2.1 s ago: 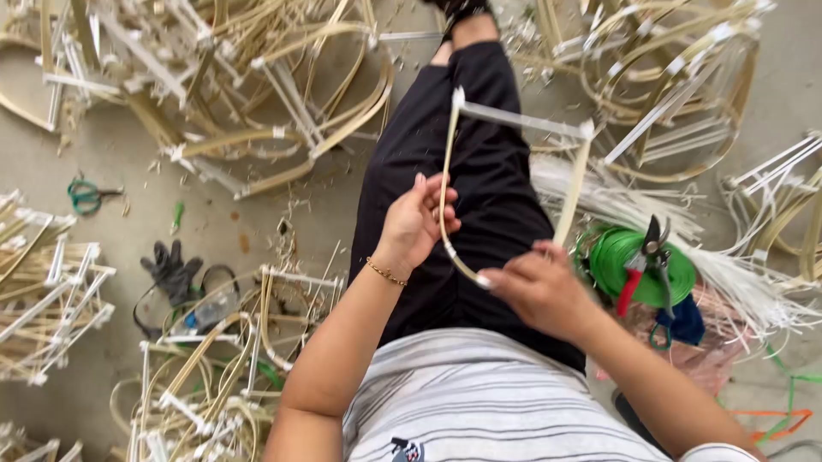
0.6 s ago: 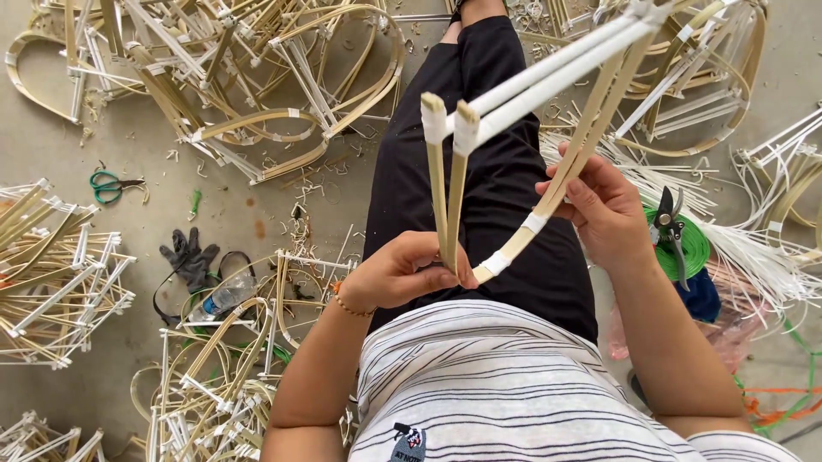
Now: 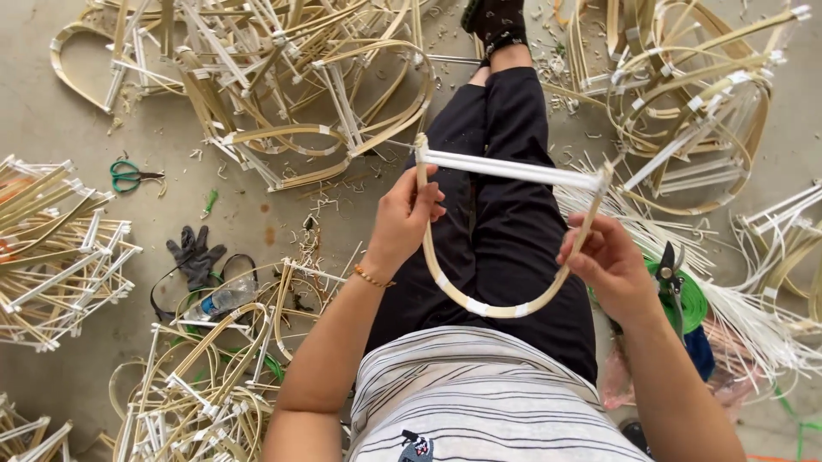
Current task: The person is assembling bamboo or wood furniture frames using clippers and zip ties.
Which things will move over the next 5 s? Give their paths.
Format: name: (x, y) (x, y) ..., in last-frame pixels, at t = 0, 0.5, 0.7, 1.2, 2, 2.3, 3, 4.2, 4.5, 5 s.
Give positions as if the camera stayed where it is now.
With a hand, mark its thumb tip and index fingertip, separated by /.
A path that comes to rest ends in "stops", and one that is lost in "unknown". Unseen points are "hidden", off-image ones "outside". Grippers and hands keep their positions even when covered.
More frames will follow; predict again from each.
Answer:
U-shaped bamboo frame with white crossbar: (507, 231) (494, 246) (495, 245) (422, 248) (459, 353) (460, 362) (464, 298) (444, 348) (430, 350) (450, 350)
red-handled pruning shears: (668, 280) (668, 280) (668, 280) (668, 280) (575, 292) (574, 290) (584, 243) (573, 287) (598, 283) (594, 285)
left hand: (438, 188)/(435, 169) (436, 183)/(447, 192) (441, 181)/(452, 188) (460, 168)/(474, 157) (511, 248)/(529, 250) (508, 255)/(521, 258) (470, 193)/(483, 182) (502, 252)/(495, 268) (499, 249)/(514, 249) (513, 257)/(524, 259)
right hand: (575, 261)/(572, 222) (539, 317)/(554, 276) (538, 318)/(553, 278) (635, 297)/(710, 296) (564, 354)/(553, 280) (562, 350)/(552, 281) (550, 291)/(546, 257) (551, 341)/(546, 312) (562, 351)/(556, 276) (552, 343)/(549, 278)

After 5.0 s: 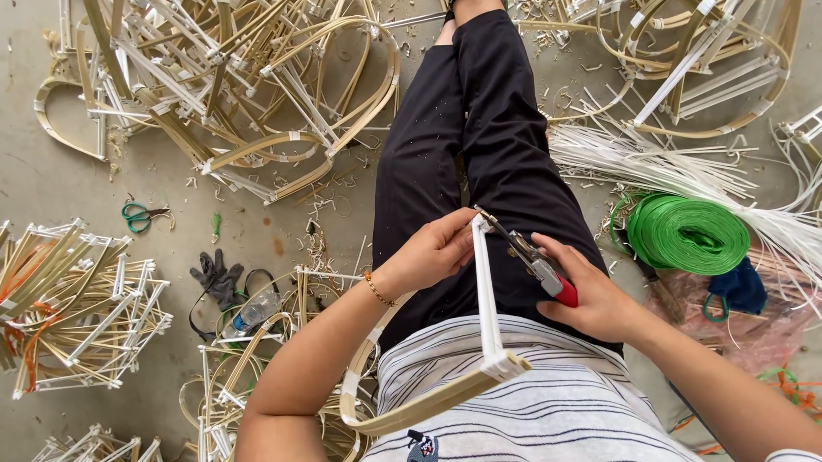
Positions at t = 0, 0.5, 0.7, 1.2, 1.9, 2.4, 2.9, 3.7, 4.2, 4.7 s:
U-shaped bamboo frame with white crossbar: (430, 340) (422, 312) (431, 232) (335, 131) hidden hidden hidden hidden hidden hidden
U-shaped bamboo frame with white crossbar: hidden hidden hidden hidden (754, 59) (583, 178) (518, 164) (520, 225) (676, 199) (627, 239)
red-handled pruning shears: (534, 261) (567, 200) (661, 198) (666, 211) (674, 233) stops
left hand: (478, 231)/(493, 229) (468, 213)/(485, 212) (427, 146)/(443, 126) (272, 97)/(283, 98) (427, 178)/(393, 142) (471, 162)/(476, 145) (454, 186)/(466, 179) (436, 154)/(451, 157) (611, 266)/(604, 200) (629, 311)/(636, 244)
right hand: (544, 310)/(530, 242) (552, 262)/(552, 233) (630, 231)/(659, 201) (652, 219)/(703, 199) (676, 133)/(689, 121) (757, 225)/(660, 174) (579, 263)/(569, 241) (580, 310)/(568, 292) (625, 200)/(584, 193) (548, 230)/(540, 221)

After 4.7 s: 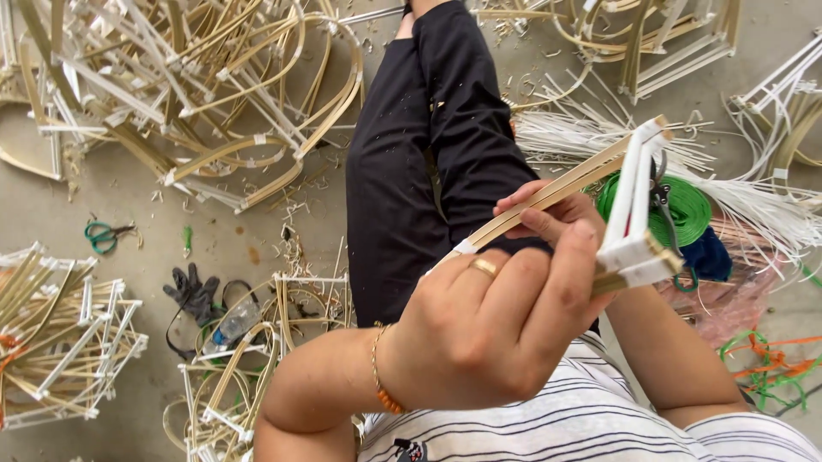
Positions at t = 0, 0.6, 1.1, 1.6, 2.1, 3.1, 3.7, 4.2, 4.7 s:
U-shaped bamboo frame with white crossbar: (591, 212) (543, 173) (422, 223) (388, 258) (425, 329) (430, 332) (411, 223) (389, 225) (358, 192)
red-handled pruning shears: (660, 199) (660, 199) (660, 199) (660, 199) (577, 188) (479, 237) (631, 149) (660, 175) (735, 166)
left hand: (589, 281)/(588, 212) (537, 230)/(532, 177) (472, 105)/(512, 105) (440, 169)/(453, 174) (432, 222)/(455, 223) (439, 221)/(451, 219) (403, 125)/(405, 111) (339, 269)/(310, 231) (339, 251)/(344, 232)
right hand: (519, 211)/(511, 202) (515, 198)/(500, 194) (466, 218)/(455, 217) (612, 219)/(683, 189) (575, 234)/(556, 202) (502, 264)/(495, 231) (593, 195)/(607, 191) (647, 208)/(654, 183) (689, 224)/(685, 214)

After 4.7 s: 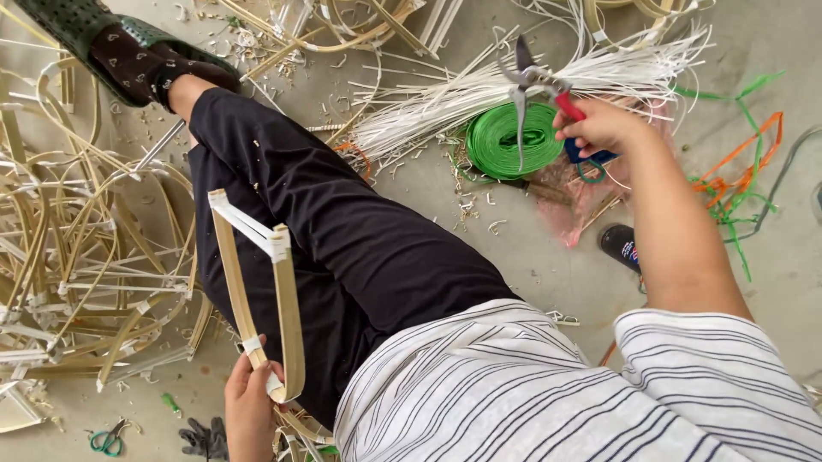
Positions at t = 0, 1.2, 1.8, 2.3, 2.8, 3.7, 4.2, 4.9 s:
U-shaped bamboo frame with white crossbar: (257, 295) (365, 168) (318, 191) (261, 187) (382, 186) (287, 192) (328, 187) (365, 195)
red-handled pruning shears: (539, 87) (573, 99) stops
dark blue cloth: (584, 151) (600, 83) (318, 252) (349, 250) (344, 217) (340, 271) (341, 265) (349, 253)
left hand: (265, 362)/(264, 339) (334, 303)/(337, 263) (337, 329)/(338, 291) (255, 314)/(248, 302) (327, 323)/(328, 283) (322, 308)/(317, 282) (337, 320)/(337, 303) (335, 311)/(340, 297)
right hand: (563, 136)/(556, 128) (614, 96)/(610, 84) (310, 237)/(315, 219) (342, 267)/(326, 257) (322, 249)/(330, 242) (313, 298)/(315, 278) (313, 255)/(320, 227) (319, 286)/(307, 256)

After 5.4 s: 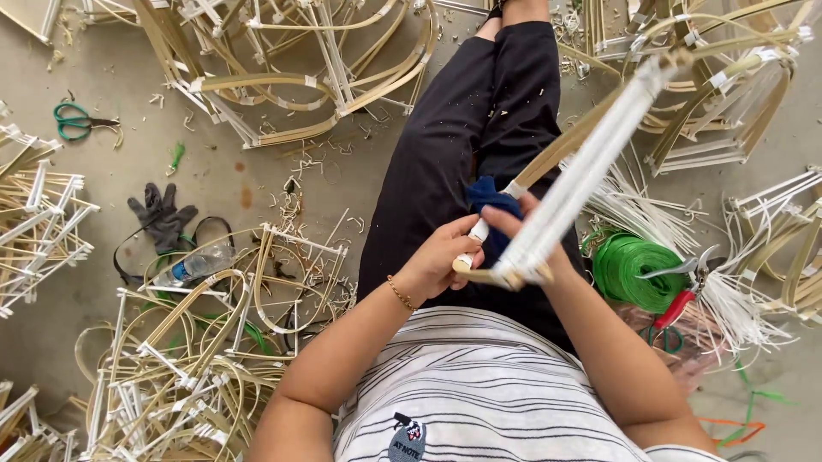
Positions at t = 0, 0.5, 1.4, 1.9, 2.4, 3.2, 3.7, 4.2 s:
U-shaped bamboo frame with white crossbar: (565, 186) (473, 180) hidden hidden hidden hidden hidden hidden
U-shaped bamboo frame with white crossbar: hidden hidden (614, 100) (628, 141) (725, 218) (608, 275) (571, 302) (629, 266)
dark blue cloth: (493, 209) (522, 194) (675, 298) stops
orange plastic string: hidden hidden (661, 141) (661, 141) (681, 161) (598, 123) stops
left hand: (481, 242)/(497, 224) (440, 220)/(452, 240) (471, 172)/(459, 129) (481, 168)/(471, 126) outside outside (487, 196)/(499, 170) (507, 222)/(520, 198)
right hand: (486, 213)/(491, 196) (546, 180)/(555, 161) (623, 158)/(623, 150) (609, 189)/(613, 183) outside/(796, 280) (727, 308)/(674, 334) (666, 349)/(623, 359) (716, 376)/(656, 361)

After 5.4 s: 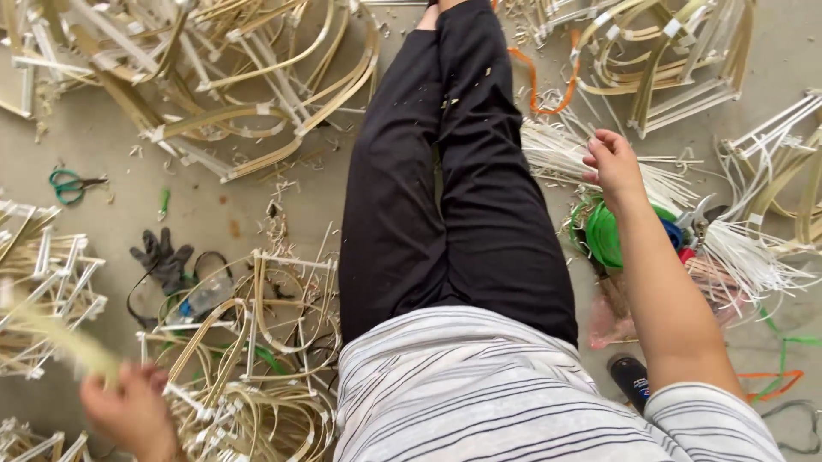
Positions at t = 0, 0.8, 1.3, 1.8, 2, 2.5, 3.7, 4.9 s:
U-shaped bamboo frame with white crossbar: hidden (666, 114) (521, 160) (461, 174) (470, 174) (460, 169) (370, 185) (509, 198)
U-shaped bamboo frame with white crossbar: hidden (656, 110) (510, 149) (448, 169) (454, 167) (458, 184) (438, 207) (438, 207)
left hand: (127, 364)/(114, 367) (356, 241)/(348, 217) (401, 203)/(405, 190) (382, 192)/(388, 176) (393, 192)/(404, 179) (373, 196)/(360, 172) (287, 173)/(289, 158) (409, 280)/(400, 235)
right hand: (592, 142)/(596, 132) (676, 124)/(668, 118) (507, 223)/(508, 198) (512, 254)/(568, 207) (493, 262)/(464, 240) (537, 195)/(503, 193) (477, 267)/(475, 245) (577, 201)/(567, 172)

